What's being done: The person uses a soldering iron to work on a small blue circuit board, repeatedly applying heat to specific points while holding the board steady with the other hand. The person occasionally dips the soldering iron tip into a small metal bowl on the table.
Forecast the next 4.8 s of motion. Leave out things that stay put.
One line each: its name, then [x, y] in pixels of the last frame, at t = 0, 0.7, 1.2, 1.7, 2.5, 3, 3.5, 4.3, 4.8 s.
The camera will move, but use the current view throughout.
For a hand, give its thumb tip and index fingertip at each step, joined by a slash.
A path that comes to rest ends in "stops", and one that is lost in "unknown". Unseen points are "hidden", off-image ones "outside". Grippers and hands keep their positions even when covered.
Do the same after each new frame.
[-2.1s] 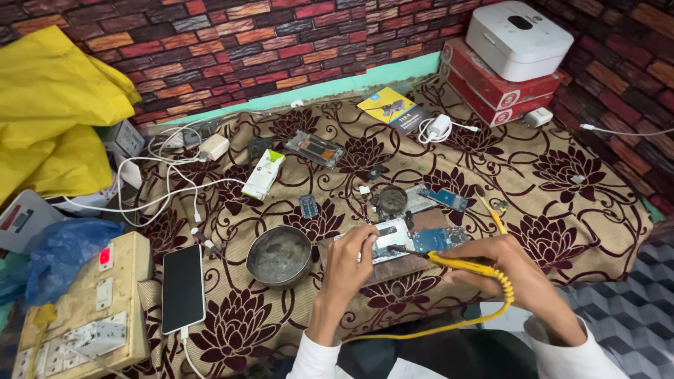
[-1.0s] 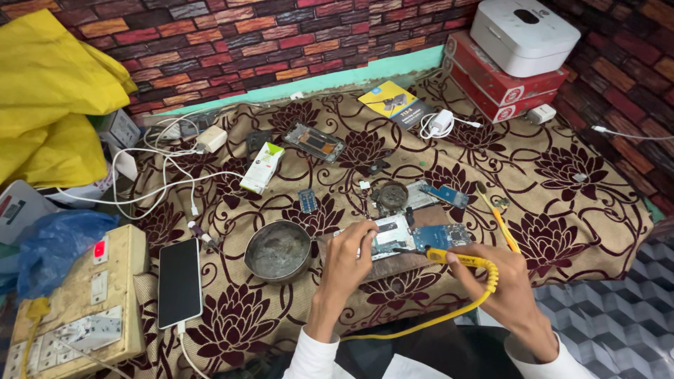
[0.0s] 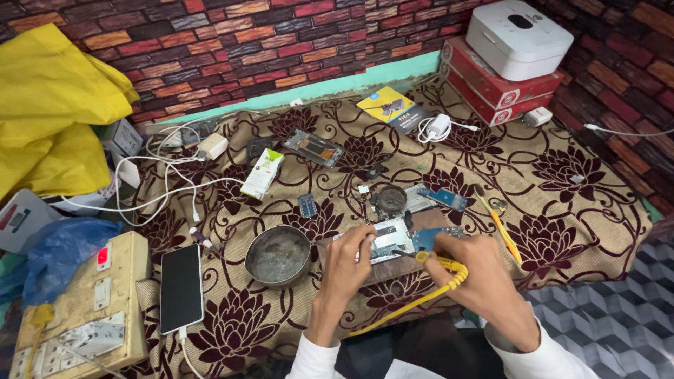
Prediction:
yellow soldering iron: [432, 260] [436, 260] [436, 260] [436, 264] [443, 268] [445, 268] [441, 269] [450, 265] [443, 266]
right hand: [428, 259]/[440, 258] [432, 263]/[440, 256] [433, 260]/[436, 254] [431, 267]/[434, 251] [445, 270]/[444, 260] [444, 272]/[446, 271] [441, 273]/[442, 269] [455, 267]/[452, 264] [445, 270]/[445, 268]

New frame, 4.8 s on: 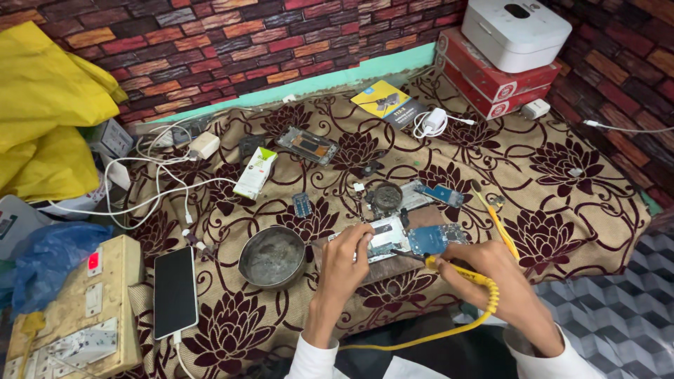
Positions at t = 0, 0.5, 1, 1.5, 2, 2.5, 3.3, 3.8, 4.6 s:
right hand: [443, 268]/[442, 265] [438, 272]/[438, 273] [438, 269]/[439, 268] [441, 269]/[442, 266] [439, 270]/[440, 266] [437, 264]/[438, 262] [437, 265]/[439, 246] [438, 265]/[442, 252] [442, 264]/[450, 246]

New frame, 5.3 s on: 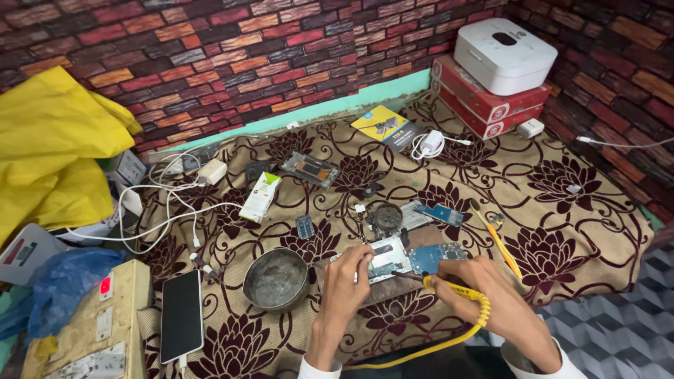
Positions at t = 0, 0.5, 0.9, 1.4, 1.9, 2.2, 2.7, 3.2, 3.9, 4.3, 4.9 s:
right hand: [434, 285]/[438, 279] [431, 290]/[435, 283] [433, 293]/[433, 287] [433, 287]/[436, 283] [429, 288]/[440, 287] [433, 289]/[441, 285] [432, 284]/[433, 281] [430, 292]/[435, 289] [429, 289]/[433, 285] [428, 296]/[436, 295] [433, 285]/[438, 280]

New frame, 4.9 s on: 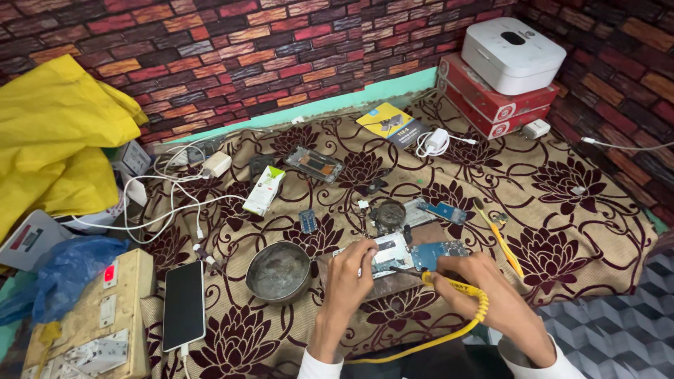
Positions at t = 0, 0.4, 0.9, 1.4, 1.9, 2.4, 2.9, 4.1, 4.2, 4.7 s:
yellow soldering iron: [436, 279] [435, 281] [437, 275] [439, 280] [435, 283] [438, 278] [437, 280] [428, 269] [426, 266] [429, 273]
right hand: [436, 281]/[440, 276] [432, 287]/[434, 282] [438, 277]/[442, 279] [438, 283]/[441, 281] [435, 292]/[435, 285] [440, 274]/[442, 266] [431, 285]/[435, 277] [426, 271]/[428, 260] [422, 270]/[424, 249] [427, 277]/[426, 260]

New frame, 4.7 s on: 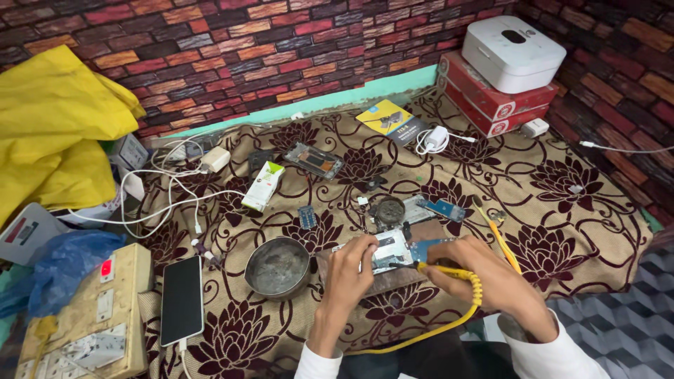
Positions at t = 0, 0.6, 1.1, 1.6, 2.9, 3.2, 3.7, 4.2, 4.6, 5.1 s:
yellow soldering iron: [431, 268] [447, 272] [443, 274] [434, 268] [436, 262] [440, 269] [447, 269] stops
left hand: [373, 247]/[374, 243] [374, 247]/[377, 242] [374, 247]/[376, 243] [376, 248]/[377, 242] [374, 247]/[376, 242] [374, 247]/[376, 242] [376, 246]/[378, 240] [384, 249]/[388, 242] stops
right hand: [429, 273]/[428, 256] [450, 277]/[450, 273] [444, 279]/[445, 276] [432, 269]/[434, 265] [436, 261]/[439, 253] [441, 269]/[440, 266] [451, 272]/[454, 256] [452, 273]/[452, 257] [453, 274]/[454, 257] [450, 274]/[452, 266]

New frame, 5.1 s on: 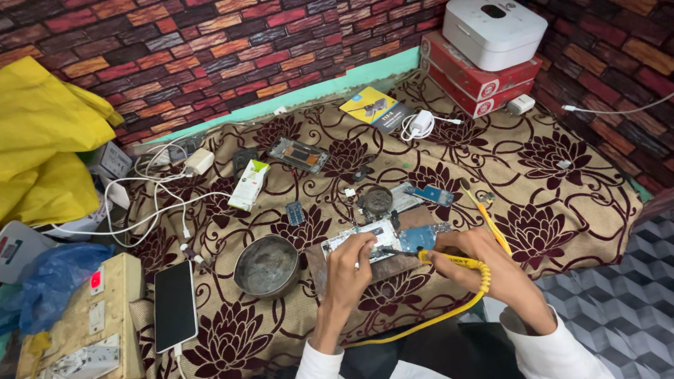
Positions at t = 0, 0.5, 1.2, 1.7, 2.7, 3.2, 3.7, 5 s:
left hand: [370, 243]/[372, 236] [375, 239]/[378, 232] [373, 243]/[379, 232] [376, 242]/[382, 230] [355, 240]/[357, 234] stops
right hand: [434, 261]/[436, 253] [435, 260]/[435, 243] [433, 259]/[434, 248] [434, 261]/[436, 246] [439, 265]/[440, 246] [439, 270]/[441, 249] [427, 269]/[421, 260] [441, 260]/[442, 257]

